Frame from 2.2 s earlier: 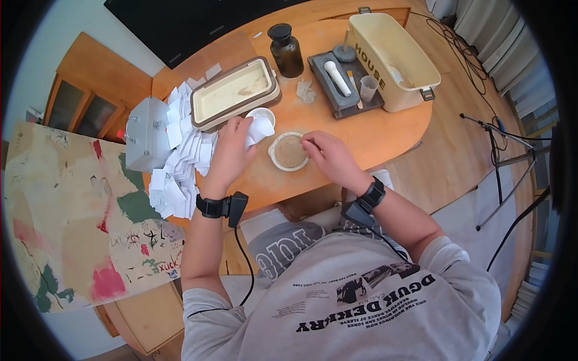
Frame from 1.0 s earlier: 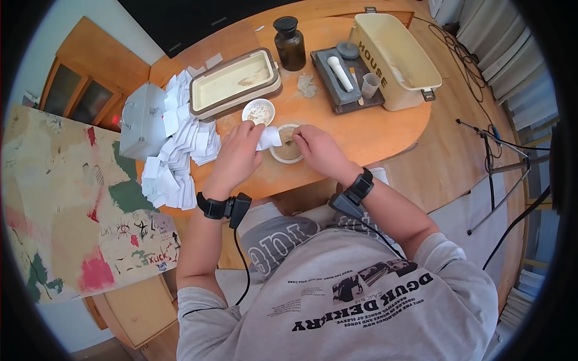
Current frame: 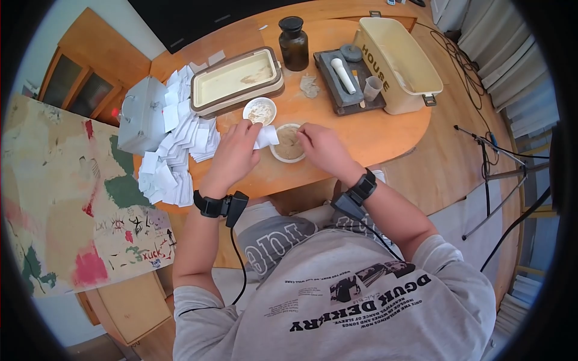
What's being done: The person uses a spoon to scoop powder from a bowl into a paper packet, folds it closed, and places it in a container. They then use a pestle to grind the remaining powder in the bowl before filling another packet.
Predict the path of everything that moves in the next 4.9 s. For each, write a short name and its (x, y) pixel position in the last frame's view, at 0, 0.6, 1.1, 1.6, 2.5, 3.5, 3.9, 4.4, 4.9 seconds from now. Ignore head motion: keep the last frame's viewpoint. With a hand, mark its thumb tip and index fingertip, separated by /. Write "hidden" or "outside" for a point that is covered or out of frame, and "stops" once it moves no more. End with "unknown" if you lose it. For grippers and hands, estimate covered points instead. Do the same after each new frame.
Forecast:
white paper packet: (266, 137) (267, 137) (267, 137) (269, 135) (270, 135) (285, 135) (287, 137) (287, 136) (295, 135)
small metal spoon: (294, 140) (285, 144) (297, 138) (299, 138) (293, 140) (301, 134) (302, 139) (304, 139) (311, 128)
left hand: (252, 151)/(259, 127) (253, 150)/(260, 126) (252, 151)/(260, 125) (254, 147)/(262, 123) (254, 149)/(264, 125) (270, 135)/(279, 130) (269, 136)/(282, 129) (273, 135)/(281, 130) (274, 135)/(289, 128)
right hand: (299, 134)/(303, 136) (290, 138)/(293, 138) (302, 130)/(305, 132) (305, 130)/(308, 132) (300, 133)/(302, 135) (308, 135)/(309, 137) (311, 135)/(312, 135) (315, 134)/(315, 135) (321, 133)/(321, 133)

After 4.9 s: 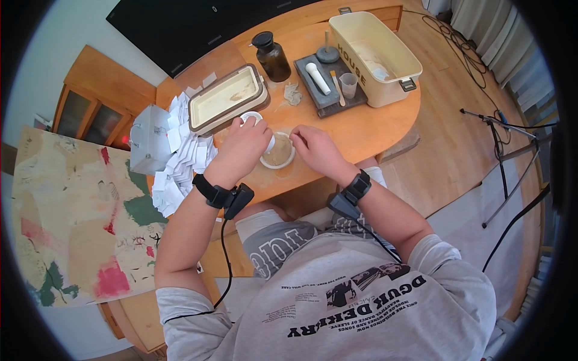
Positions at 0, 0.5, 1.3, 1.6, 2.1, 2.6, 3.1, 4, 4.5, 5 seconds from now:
white paper packet: (271, 143) (274, 146) (271, 149) (263, 146) (240, 155) (230, 159) (234, 158) (233, 154) (234, 152) (224, 141)
small metal spoon: (284, 134) (288, 136) (290, 148) (288, 149) (283, 139) (279, 142) (280, 138) (276, 136) (282, 136) (290, 135)
left hand: (252, 145)/(265, 137) (259, 142)/(268, 138) (254, 152)/(263, 141) (250, 154)/(260, 139) (241, 170)/(232, 144) (233, 170)/(219, 147) (238, 170)/(225, 149) (237, 166)/(223, 144) (239, 164)/(224, 143) (231, 153)/(215, 133)
right hand: (294, 137)/(296, 138) (295, 134)/(297, 136) (296, 140)/(298, 141) (295, 142)/(295, 141) (291, 131)/(288, 132) (290, 137)/(288, 138) (293, 136)/(292, 137) (288, 133)/(287, 134) (296, 131)/(295, 133) (292, 119)/(294, 103)

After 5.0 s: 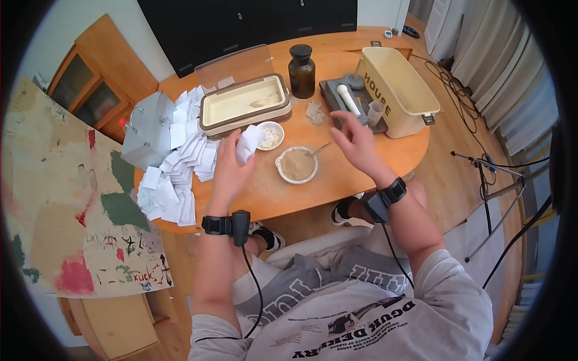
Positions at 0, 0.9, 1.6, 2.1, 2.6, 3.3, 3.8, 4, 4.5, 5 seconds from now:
small metal spoon: (319, 150) (319, 150) (314, 149) (302, 145) (278, 130) stops
white ceramic pestle: (349, 100) (349, 100) (349, 100) (349, 100) (349, 100) (345, 92) (338, 85) (308, 121) (289, 136) (280, 145)
right hand: (332, 132)/(334, 117) (423, 265)/(423, 251) (316, 150)/(319, 147) (311, 143)/(312, 139) (287, 120)/(286, 125) (350, 101)/(354, 92) (334, 76)/(338, 82) (304, 114)/(308, 120) (281, 132)/(292, 136) (272, 144)/(285, 143)

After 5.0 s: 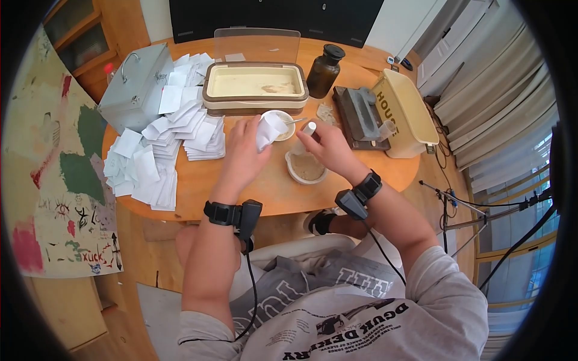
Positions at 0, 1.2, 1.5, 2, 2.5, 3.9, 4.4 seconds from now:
white ceramic pestle: (303, 139) (315, 175) (321, 177) (337, 171) (336, 158) (306, 139) (301, 156)
right hand: (298, 136)/(308, 138) (311, 181)/(313, 171) (319, 184)/(321, 174) (334, 175)/(335, 169) (339, 155)/(337, 153) (301, 137)/(310, 139) (296, 157)/(303, 154)

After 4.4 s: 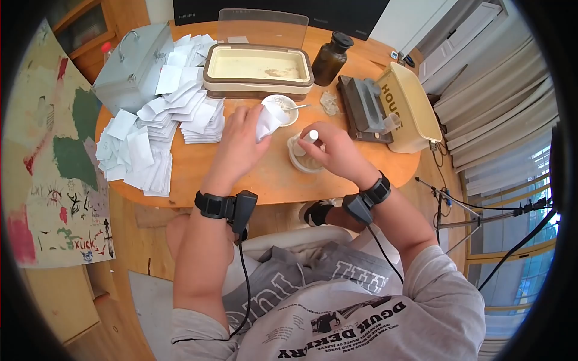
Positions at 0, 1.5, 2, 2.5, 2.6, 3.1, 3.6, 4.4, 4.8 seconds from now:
white ceramic pestle: (306, 143) (338, 148) (319, 140) (331, 152) (329, 150) (325, 130) (318, 124) (312, 128) (308, 135)
right hand: (300, 143)/(307, 141) (335, 151)/(336, 145) (321, 139)/(323, 135) (326, 154)/(329, 149) (329, 150)/(332, 146) (322, 126)/(324, 127) (316, 118)/(322, 120) (309, 123)/(317, 125) (303, 132)/(308, 130)

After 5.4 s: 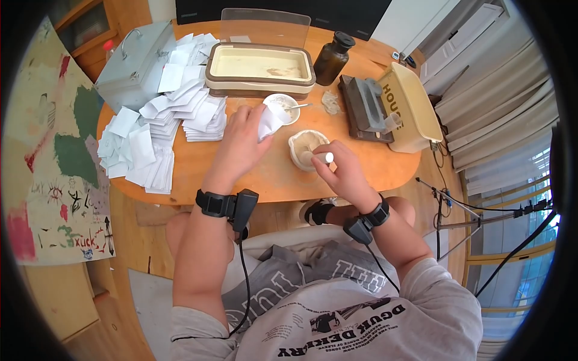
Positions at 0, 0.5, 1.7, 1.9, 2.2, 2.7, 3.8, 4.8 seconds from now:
white ceramic pestle: (316, 158) (331, 164) (332, 123) (329, 118) (319, 123) (319, 125) (323, 165) (341, 140)
right hand: (312, 161)/(316, 155) (331, 169)/(333, 160) (332, 113)/(334, 122) (328, 108)/(331, 117) (321, 109)/(324, 117) (317, 116)/(322, 124) (323, 172)/(325, 162) (348, 133)/(343, 135)

